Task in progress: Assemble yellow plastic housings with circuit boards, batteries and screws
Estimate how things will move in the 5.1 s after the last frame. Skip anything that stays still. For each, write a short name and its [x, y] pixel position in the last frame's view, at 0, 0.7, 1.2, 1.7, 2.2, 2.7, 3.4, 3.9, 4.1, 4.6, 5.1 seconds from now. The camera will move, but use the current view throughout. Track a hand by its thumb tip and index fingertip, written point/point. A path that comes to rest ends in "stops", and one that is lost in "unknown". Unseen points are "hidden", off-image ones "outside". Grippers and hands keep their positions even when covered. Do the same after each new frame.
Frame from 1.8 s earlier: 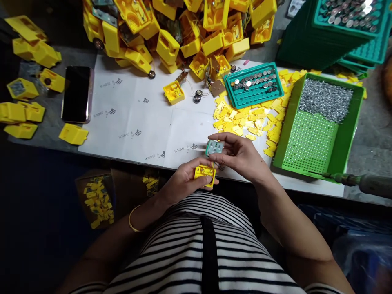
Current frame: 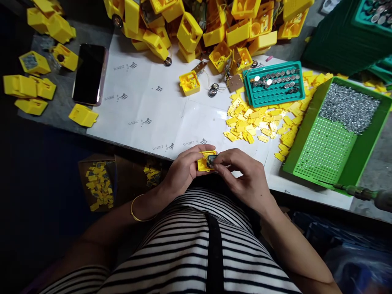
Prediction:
yellow plastic housing: [206, 161] [208, 160] [209, 166] [208, 167] [210, 169] [209, 172] [209, 169] [228, 166] [229, 165] [235, 169] [264, 177]
small wired circuit board: [212, 161] [210, 176] [211, 182] [209, 185] [208, 178] [209, 176] [209, 168] [227, 165] [227, 165] [233, 168] [261, 176]
small round black speaker: [210, 171] [212, 163] [213, 169] [211, 170] hidden hidden hidden hidden hidden hidden hidden
left hand: [205, 151]/[213, 148] [205, 163]/[215, 146] [209, 173]/[216, 153] [207, 173]/[215, 155] [212, 179]/[217, 160] [206, 176]/[217, 158] [215, 166]/[217, 151] [236, 166]/[234, 150] [236, 164]/[239, 152] [243, 166]/[244, 157] [271, 178]/[268, 169]
right hand: [217, 166]/[214, 164] [217, 181]/[207, 178] [223, 185]/[205, 182] [220, 188]/[205, 184] [222, 186]/[210, 183] [219, 177]/[212, 175] [219, 169]/[217, 168] [238, 164]/[234, 160] [240, 162]/[234, 160] [245, 171]/[238, 161] unknown

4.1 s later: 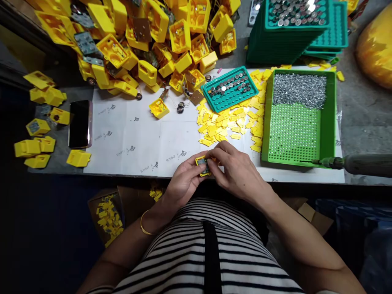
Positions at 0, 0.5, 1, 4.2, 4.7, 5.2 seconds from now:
yellow plastic housing: [203, 166] [210, 168] [240, 169] [268, 185] [252, 173] [247, 171]
small wired circuit board: [203, 166] [210, 168] [240, 169] [268, 185] [252, 173] [232, 158]
electric screwdriver: [363, 165] [363, 165] hidden hidden outside outside
left hand: [208, 163]/[211, 152] [214, 163]/[217, 155] [244, 168]/[243, 160] [276, 185]/[279, 181] [246, 161]/[257, 163] [247, 185]/[251, 142]
right hand: [210, 160]/[207, 160] [216, 167]/[211, 160] unknown

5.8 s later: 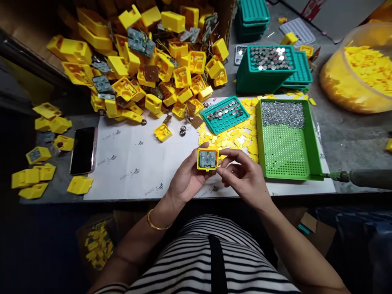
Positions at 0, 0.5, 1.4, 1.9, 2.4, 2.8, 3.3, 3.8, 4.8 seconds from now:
yellow plastic housing: [208, 159] [213, 164] [212, 162] [205, 160] [199, 155] [202, 150] [207, 159] [207, 158] [205, 154]
small wired circuit board: [208, 159] [213, 166] hidden hidden hidden hidden hidden hidden hidden
button cell batteries: hidden hidden hidden hidden [221, 116] [207, 146] hidden hidden [208, 151]
left hand: [197, 147]/[208, 144] [206, 157]/[209, 150] [212, 154]/[216, 152] [207, 153]/[210, 151] [196, 145]/[204, 145] [197, 143]/[202, 142] [204, 153]/[205, 150] [204, 154]/[204, 149] [202, 148]/[205, 144]
right hand: [216, 169]/[220, 153] [211, 173]/[213, 153] [226, 114]/[221, 116] [227, 116]/[225, 115] [222, 120]/[221, 120] [209, 148]/[208, 148] [216, 159]/[215, 161] [215, 158]/[214, 158] [222, 137]/[220, 138]

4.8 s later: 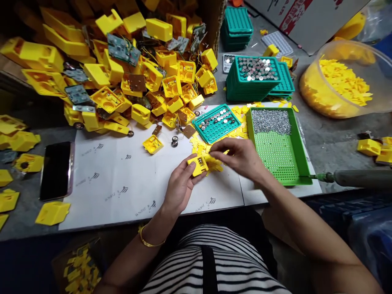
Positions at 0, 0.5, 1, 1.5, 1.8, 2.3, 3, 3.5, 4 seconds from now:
yellow plastic housing: [198, 166] [196, 172] [199, 176] [199, 183] [201, 190] [200, 184] [216, 184] [221, 192] [237, 203]
electric screwdriver: [361, 178] [361, 178] [361, 178] [361, 178] [361, 178] [361, 178] [361, 178] [361, 178] outside
button cell batteries: [201, 163] [202, 167] [204, 172] [201, 179] [202, 187] [196, 182] hidden hidden hidden
small yellow battery cover: hidden hidden hidden hidden hidden [221, 164] [215, 180] [221, 189] [234, 199]
left hand: [195, 161]/[197, 155] [197, 165]/[198, 158] [198, 170]/[204, 163] [199, 181]/[197, 170] [201, 189]/[199, 179] [202, 183]/[197, 173] [211, 180]/[214, 173] [218, 183]/[221, 182] [242, 197]/[239, 193]
right hand: [214, 148]/[213, 149] [203, 169]/[204, 170] [202, 173]/[204, 164] [206, 186]/[204, 176] [222, 151]/[214, 149] [218, 162]/[216, 152] [218, 180]/[215, 178] [236, 195]/[229, 182] [344, 181]/[350, 161]

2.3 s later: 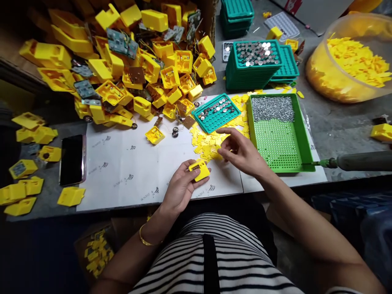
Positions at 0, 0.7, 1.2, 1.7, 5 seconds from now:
yellow plastic housing: [199, 170] [215, 171] [220, 178] [237, 189] [166, 217]
electric screwdriver: [361, 162] [361, 162] [361, 162] outside hidden
small yellow battery cover: [219, 151] [214, 166] [220, 174] [234, 185] [166, 213]
left hand: [201, 169]/[197, 161] [210, 166]/[214, 161] [216, 169]/[220, 169] [241, 183]/[239, 181] [174, 212]/[175, 211]
right hand: [217, 149]/[215, 139] [216, 166]/[214, 165] [234, 179]/[227, 167] [349, 163]/[357, 143] unknown

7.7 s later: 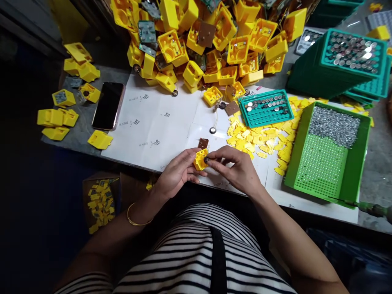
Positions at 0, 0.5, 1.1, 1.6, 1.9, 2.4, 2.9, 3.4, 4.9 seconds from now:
yellow plastic housing: [201, 159] [207, 158] [207, 169] [204, 170] [207, 171] [207, 178] [206, 176] [209, 165] [211, 175]
small wired circuit board: [203, 144] [215, 146] [219, 156] [231, 158] [224, 162] [236, 169] [229, 161] [220, 169] [233, 170]
small round black speaker: [206, 160] [205, 169] [205, 174] [202, 174] hidden hidden hidden [208, 172] hidden
left hand: [195, 153]/[201, 150] [206, 161]/[209, 152] [211, 172]/[207, 159] [208, 173]/[206, 161] [215, 171]/[210, 160] [215, 177]/[217, 170] [213, 175]/[215, 167] [205, 161]/[212, 153] [202, 169]/[220, 166]
right hand: [209, 160]/[206, 157] [206, 167]/[207, 166] [225, 160]/[221, 141] [225, 160]/[225, 156] [222, 164]/[222, 154] [232, 168]/[228, 168] [229, 162]/[222, 159] [220, 171]/[217, 160] [230, 174]/[232, 171]

